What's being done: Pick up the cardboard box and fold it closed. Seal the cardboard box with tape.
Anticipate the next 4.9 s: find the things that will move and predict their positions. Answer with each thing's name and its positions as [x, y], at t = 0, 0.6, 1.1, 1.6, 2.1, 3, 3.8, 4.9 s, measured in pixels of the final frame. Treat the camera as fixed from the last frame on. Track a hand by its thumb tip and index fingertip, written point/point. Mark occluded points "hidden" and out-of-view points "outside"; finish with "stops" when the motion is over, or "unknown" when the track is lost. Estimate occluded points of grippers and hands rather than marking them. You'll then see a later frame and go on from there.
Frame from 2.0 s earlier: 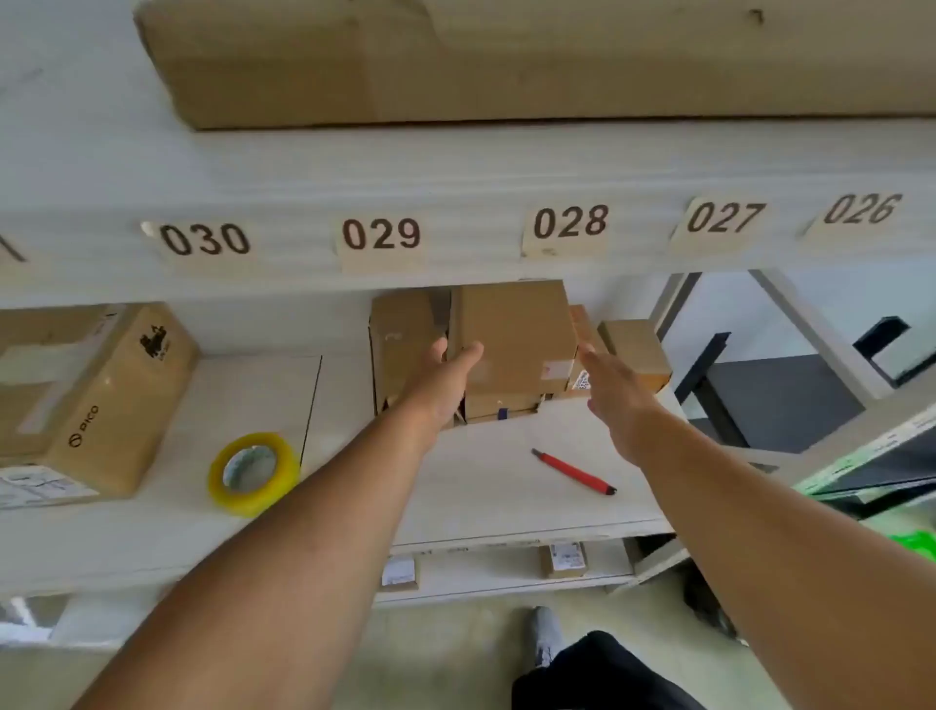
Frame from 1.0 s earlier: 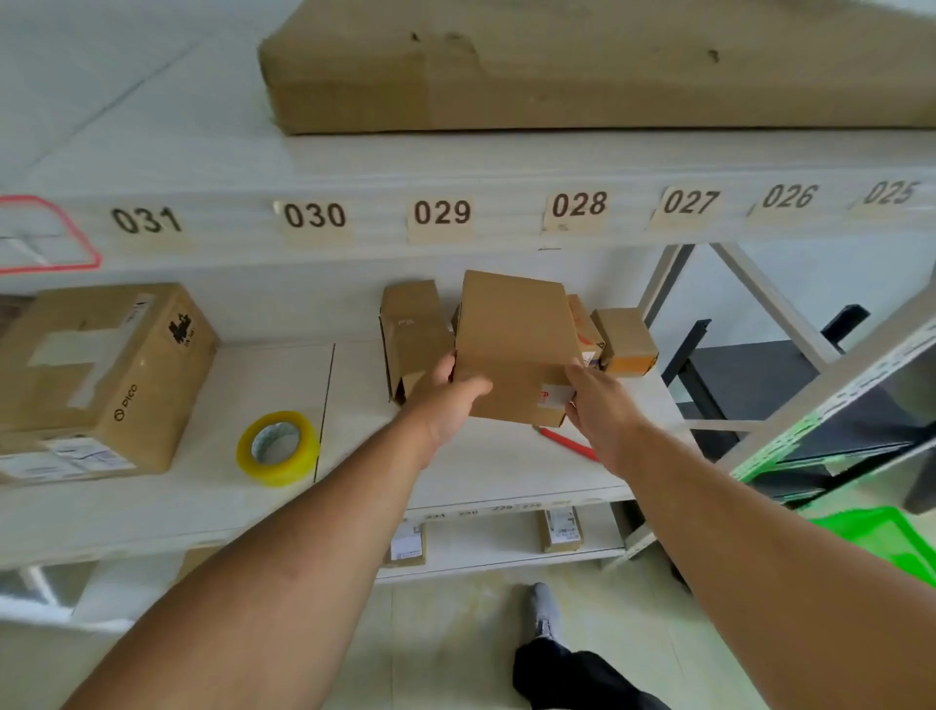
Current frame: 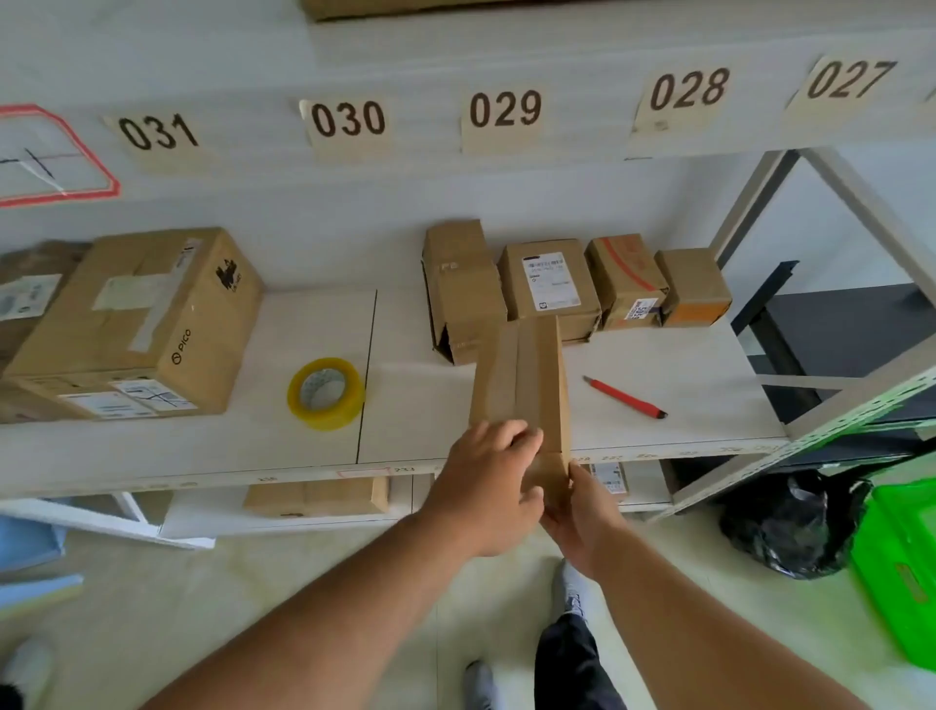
plain oblong cardboard box: [521, 403] [520, 384] [522, 389] [521, 386] stops
yellow tape roll: [326, 392] [326, 392] [326, 392] [326, 392] [326, 392] [326, 392] [324, 392] [413, 427]
left hand: [541, 478]/[538, 418] [530, 438]/[532, 400] [510, 402]/[476, 369] [515, 391]/[486, 354] [497, 370]/[471, 350] [507, 360]/[471, 321] [297, 434]/[287, 409] [365, 388]/[370, 366]
right hand: [564, 467]/[541, 472] [556, 415]/[557, 383] [550, 422]/[540, 377] [533, 368]/[541, 355] [541, 366]/[547, 341] [535, 342]/[539, 318] [348, 412]/[338, 387] [360, 421]/[370, 433]

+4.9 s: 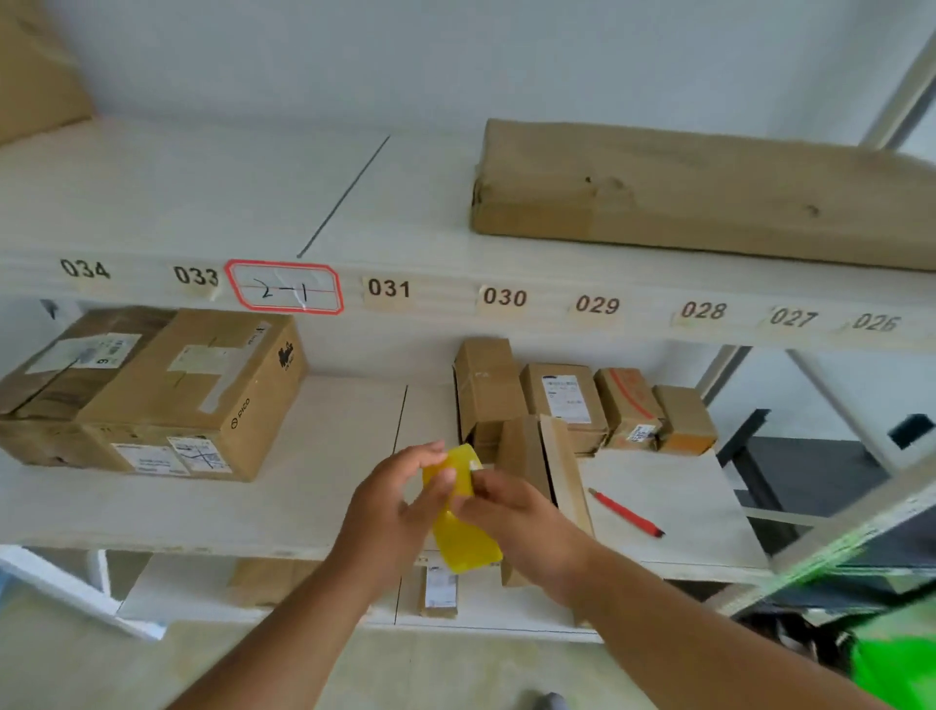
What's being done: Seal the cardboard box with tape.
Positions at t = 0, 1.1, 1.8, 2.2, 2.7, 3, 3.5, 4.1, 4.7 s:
yellow tape roll: [462, 509] [594, 594] [607, 603] [656, 648] [635, 673] [602, 627] [581, 594] [573, 584] [575, 610]
left hand: [452, 468]/[450, 451] [541, 507]/[556, 504] [627, 517]/[615, 537] [632, 464]/[639, 475] [576, 430]/[573, 432] [562, 408]/[558, 413] [546, 410]/[547, 416] [543, 406]/[541, 414] [539, 405]/[542, 412]
right hand: [449, 493]/[444, 507] [641, 546]/[598, 543] [600, 612]/[602, 599] [653, 564]/[652, 612] [624, 578]/[612, 585] [595, 549]/[577, 557] [575, 520]/[566, 510] [572, 502]/[570, 517] [569, 520]/[572, 560]

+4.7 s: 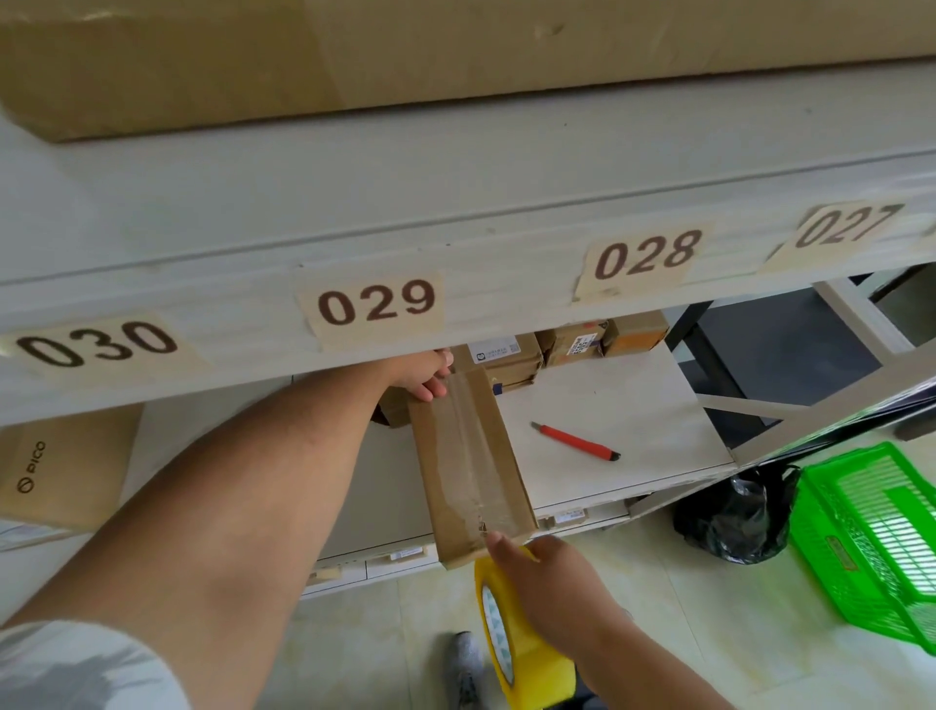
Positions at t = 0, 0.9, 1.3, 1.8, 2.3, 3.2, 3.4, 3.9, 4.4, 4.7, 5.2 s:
yellow tape roll: [519, 634] [515, 632] [519, 634] [520, 634] [523, 635] [517, 626] [511, 621] [508, 619] [524, 641] [526, 622] [528, 621]
left hand: [446, 355]/[451, 365] [440, 354]/[443, 361] [441, 356]/[444, 362] [448, 362]/[446, 371] [433, 371]/[457, 381] [470, 454]/[462, 398] [472, 453]/[463, 396] [496, 468]/[481, 404] [495, 467]/[483, 403] [469, 580]/[469, 587] [506, 554]/[509, 556]
right hand: [497, 523]/[512, 559] [498, 531]/[497, 573] [502, 537]/[505, 580] [500, 535]/[499, 573] [500, 533]/[503, 576] [499, 531]/[503, 573] [500, 530]/[524, 578] [499, 544]/[515, 549] [488, 559]/[514, 549] [493, 544]/[514, 529] [497, 573]/[517, 534]

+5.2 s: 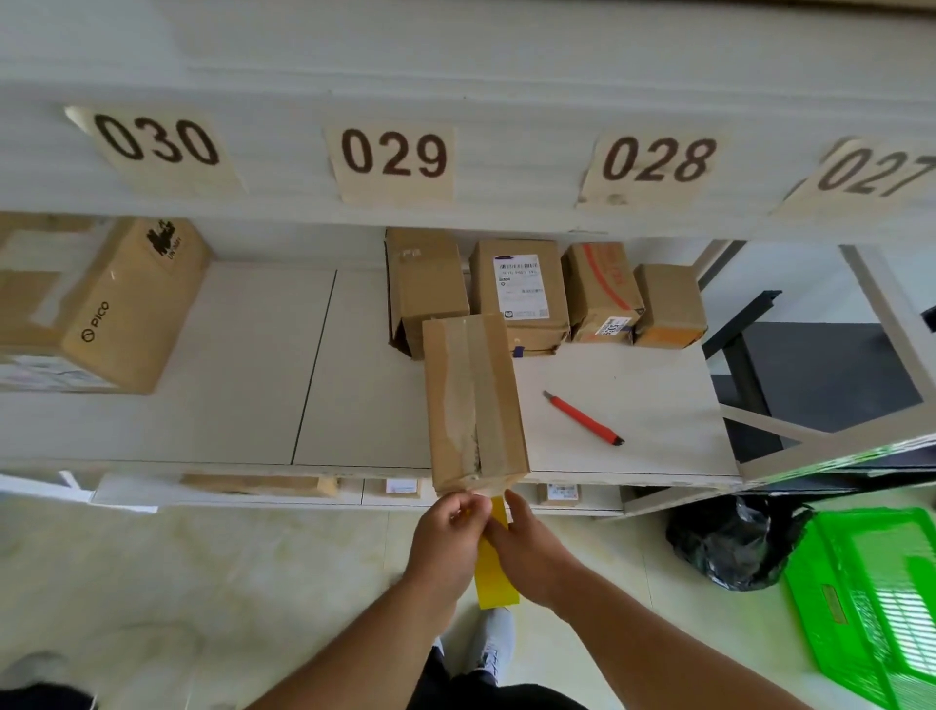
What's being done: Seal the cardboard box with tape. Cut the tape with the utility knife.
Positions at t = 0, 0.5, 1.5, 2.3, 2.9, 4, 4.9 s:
yellow tape roll: [494, 559] [491, 560] [491, 563] [479, 538] stops
red utility knife: [585, 419] [579, 414] [571, 476] [512, 462] [525, 474] [514, 479] [578, 456]
left hand: [487, 494]/[490, 497] [491, 509]/[495, 508] [500, 492]/[496, 495] [486, 463]/[486, 475] [487, 469]/[486, 476] [482, 475]/[476, 476] [486, 481]/[479, 478]
right hand: [476, 511]/[504, 485] [586, 424]/[587, 409] [585, 483]/[578, 485] [525, 467]/[514, 446] [541, 478]/[527, 467] [545, 499]/[534, 483] [594, 465]/[590, 456]

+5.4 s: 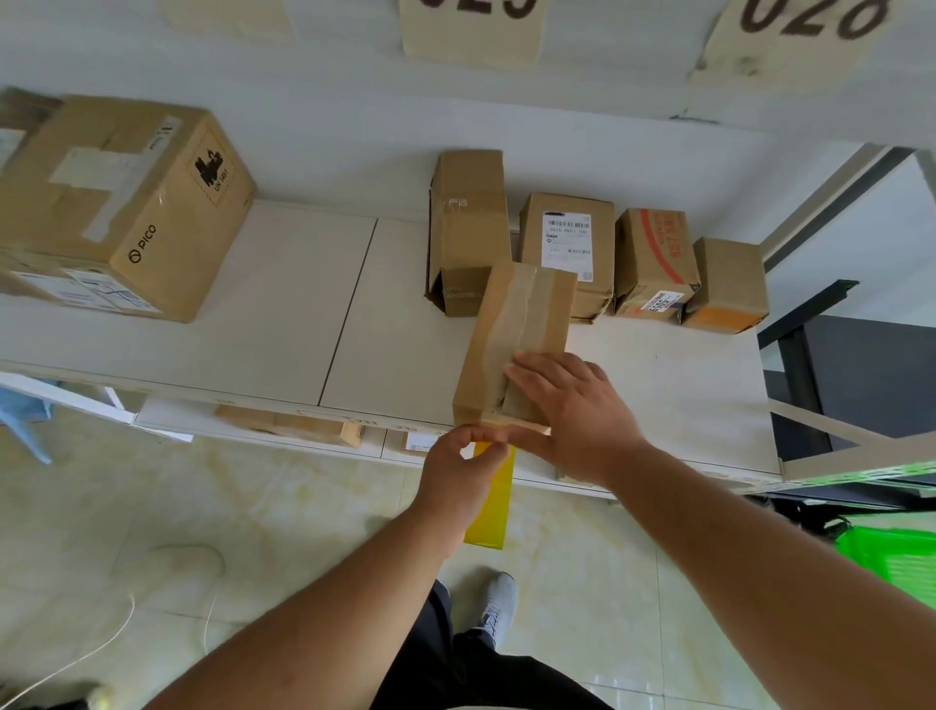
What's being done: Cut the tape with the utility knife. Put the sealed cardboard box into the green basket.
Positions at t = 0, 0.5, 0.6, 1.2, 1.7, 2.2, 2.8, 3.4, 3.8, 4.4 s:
yellow tape roll: [488, 498] [460, 524] [457, 521] [440, 534] [424, 549] [343, 693] outside outside outside outside
left hand: [506, 437]/[504, 436] [480, 469]/[482, 465] [477, 463]/[479, 460] [463, 460]/[463, 456] [437, 450]/[445, 441] [389, 507]/[403, 500] [239, 639]/[273, 614] [189, 535]/[204, 528] outside/[273, 597] [294, 647]/[308, 585]
right hand: [500, 423]/[512, 367] [482, 419]/[509, 382] [475, 420]/[511, 385] [498, 418]/[512, 368] [473, 479]/[480, 494] [361, 576]/[405, 560] [280, 699]/[285, 626] outside/[278, 686] outside/[299, 661] outside/[323, 628]

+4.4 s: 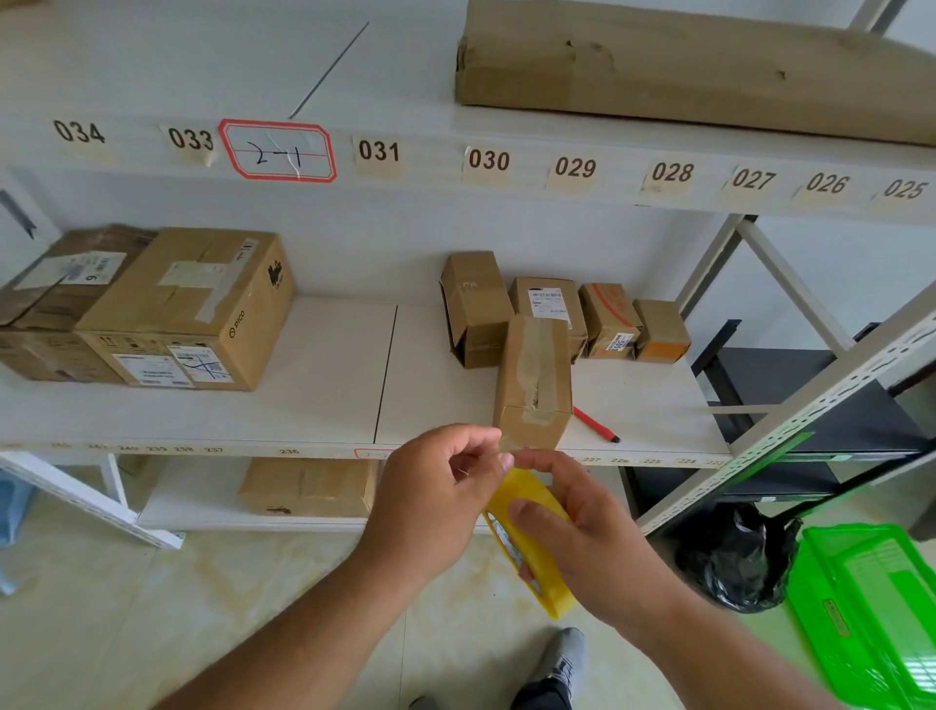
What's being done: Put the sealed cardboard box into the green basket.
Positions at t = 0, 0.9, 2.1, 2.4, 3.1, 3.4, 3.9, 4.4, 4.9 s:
yellow tape roll: [531, 543] [522, 542] [326, 390] [328, 385] [347, 372] stops
left hand: [505, 452]/[501, 429] [494, 455]/[494, 452] [344, 410]/[331, 415] [342, 417]/[332, 415] [530, 378]/[500, 354] [549, 388]/[519, 377] [500, 372]/[495, 382] [495, 367]/[492, 380] [493, 368]/[490, 384]
right hand: [514, 504]/[507, 459] [513, 537]/[525, 454] [574, 532]/[571, 489] [599, 511]/[607, 476] [558, 417]/[542, 417] [551, 369]/[538, 364] [533, 377]/[530, 357] [531, 322]/[555, 334] [526, 383]/[534, 354]

